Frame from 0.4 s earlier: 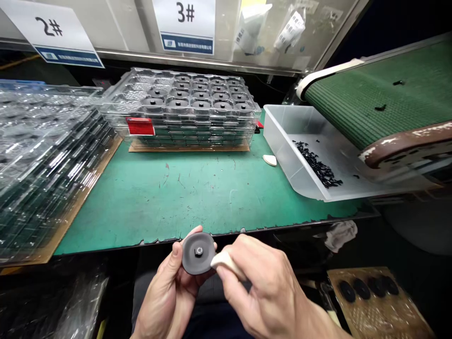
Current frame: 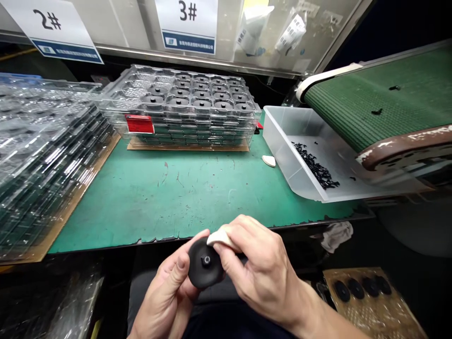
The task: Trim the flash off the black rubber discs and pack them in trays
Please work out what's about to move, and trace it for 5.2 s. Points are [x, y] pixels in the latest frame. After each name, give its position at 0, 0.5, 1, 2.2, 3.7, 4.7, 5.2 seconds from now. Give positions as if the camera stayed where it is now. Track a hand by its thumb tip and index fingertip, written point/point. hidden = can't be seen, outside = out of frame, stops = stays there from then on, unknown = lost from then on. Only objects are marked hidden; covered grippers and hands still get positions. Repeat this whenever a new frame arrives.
black rubber disc: [206, 262] [206, 279] [191, 250] [193, 244] [185, 245] [183, 255] [183, 250]
cream wedge-shaped sponge: [222, 239] [206, 256] [215, 248] [210, 247] [201, 259] [207, 264] [210, 241]
left hand: [184, 247]/[198, 232] [191, 247]/[208, 237] [172, 241]/[187, 227] [179, 243]/[189, 226] [172, 251]/[177, 223] [167, 242]/[184, 229] [167, 239]/[181, 226]
right hand: [221, 247]/[223, 259] [216, 253]/[210, 254] [218, 244]/[221, 258] [210, 244]/[217, 258] [205, 252]/[219, 266] [209, 255]/[223, 269] [209, 241]/[222, 256]

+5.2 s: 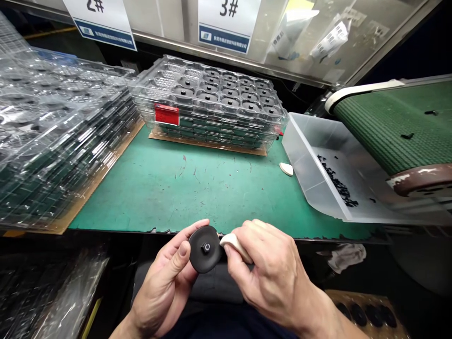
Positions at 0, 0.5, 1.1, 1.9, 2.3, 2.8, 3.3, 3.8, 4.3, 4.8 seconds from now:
black rubber disc: [206, 249] [207, 248] [211, 266] [206, 239] [203, 247] [203, 245] [209, 255] [219, 255] [213, 263] [212, 263]
cream wedge-shaped sponge: [234, 245] [234, 243] [223, 250] [213, 244] [224, 239] [246, 240] [227, 288] [240, 283] [235, 299] [233, 298]
left hand: [192, 235]/[203, 223] [193, 234]/[204, 221] [200, 241]/[219, 239] [207, 257]/[197, 221] [190, 251]/[194, 222] [189, 247]/[195, 219] [218, 255]/[211, 224] [213, 254]/[212, 221] [213, 237]/[218, 229] [229, 254]/[223, 236]
right hand: [233, 244]/[248, 263] [234, 249]/[248, 268] [224, 254]/[228, 265] [218, 250]/[223, 270] [226, 242]/[236, 260] [242, 231]/[235, 233] [225, 255]/[224, 283] [235, 247]/[235, 278] [227, 260]/[234, 294] [232, 261]/[233, 294]

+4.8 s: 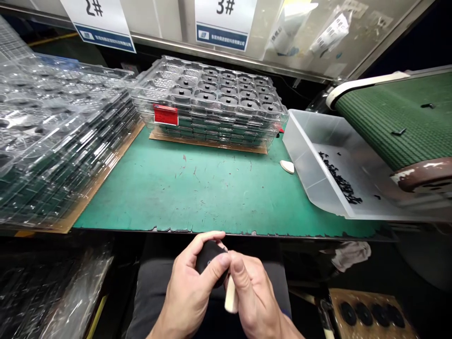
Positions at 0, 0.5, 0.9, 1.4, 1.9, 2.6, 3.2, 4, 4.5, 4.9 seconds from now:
black rubber disc: [211, 260] [231, 253] [228, 257] [222, 264] [234, 252] [227, 264] [234, 276] [219, 276] [222, 277] [228, 279]
cream wedge-shaped sponge: [231, 294] [256, 276] [254, 278] [245, 294] [258, 276] [254, 291] [266, 305] [242, 255] [236, 254] [232, 268]
left hand: [227, 251]/[222, 233] [197, 230]/[213, 243] [217, 252]/[225, 247] [223, 246]/[225, 262] [209, 245]/[216, 239] [224, 286]/[226, 236] [229, 301]/[221, 246] [225, 311]/[217, 246] [228, 309]/[222, 247] [241, 314]/[226, 248]
right hand: [230, 258]/[231, 291] [244, 242]/[247, 277] [240, 242]/[240, 276] [234, 253]/[239, 289] [246, 238]/[245, 271] [240, 249]/[240, 287] [247, 255]/[248, 298] [237, 264]/[238, 249] [241, 259]/[226, 253] [234, 270]/[220, 268]

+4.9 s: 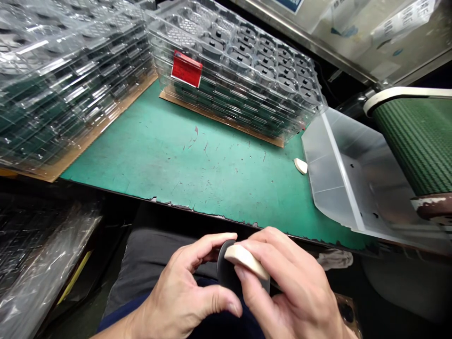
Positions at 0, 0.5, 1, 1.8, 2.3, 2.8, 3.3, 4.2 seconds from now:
black rubber disc: [234, 268] [234, 267] [232, 261] [233, 259] [229, 241] [234, 250] [241, 245] [268, 258]
cream wedge-shaped sponge: [246, 261] [246, 254] [276, 229] [274, 215] [272, 200] stops
left hand: [246, 307]/[234, 236] [244, 307]/[236, 241] [242, 301]/[232, 232] [228, 295]/[232, 227] [237, 262]/[223, 216] [228, 237]/[229, 223] [245, 267]/[236, 222] [278, 275]/[258, 233]
right hand: [248, 263]/[234, 259] [248, 258]/[237, 265] [269, 237]/[261, 237] [275, 216]/[273, 206] [264, 227]/[248, 240] [250, 244]/[250, 272] [257, 235]/[255, 266] [286, 253]/[273, 270]

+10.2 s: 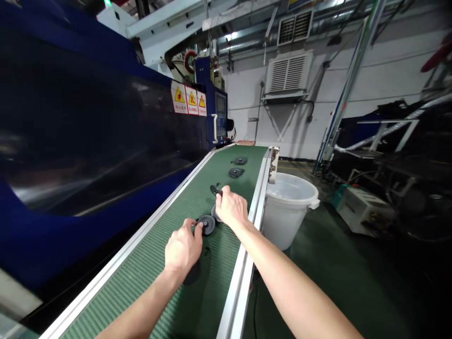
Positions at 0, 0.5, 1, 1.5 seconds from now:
black rubber disc: [206, 224] outside hidden hidden
black rubber disc: [216, 191] outside hidden hidden
black rubber disc: [217, 213] outside hidden hidden
left hand: [201, 224]/[197, 227] outside unknown

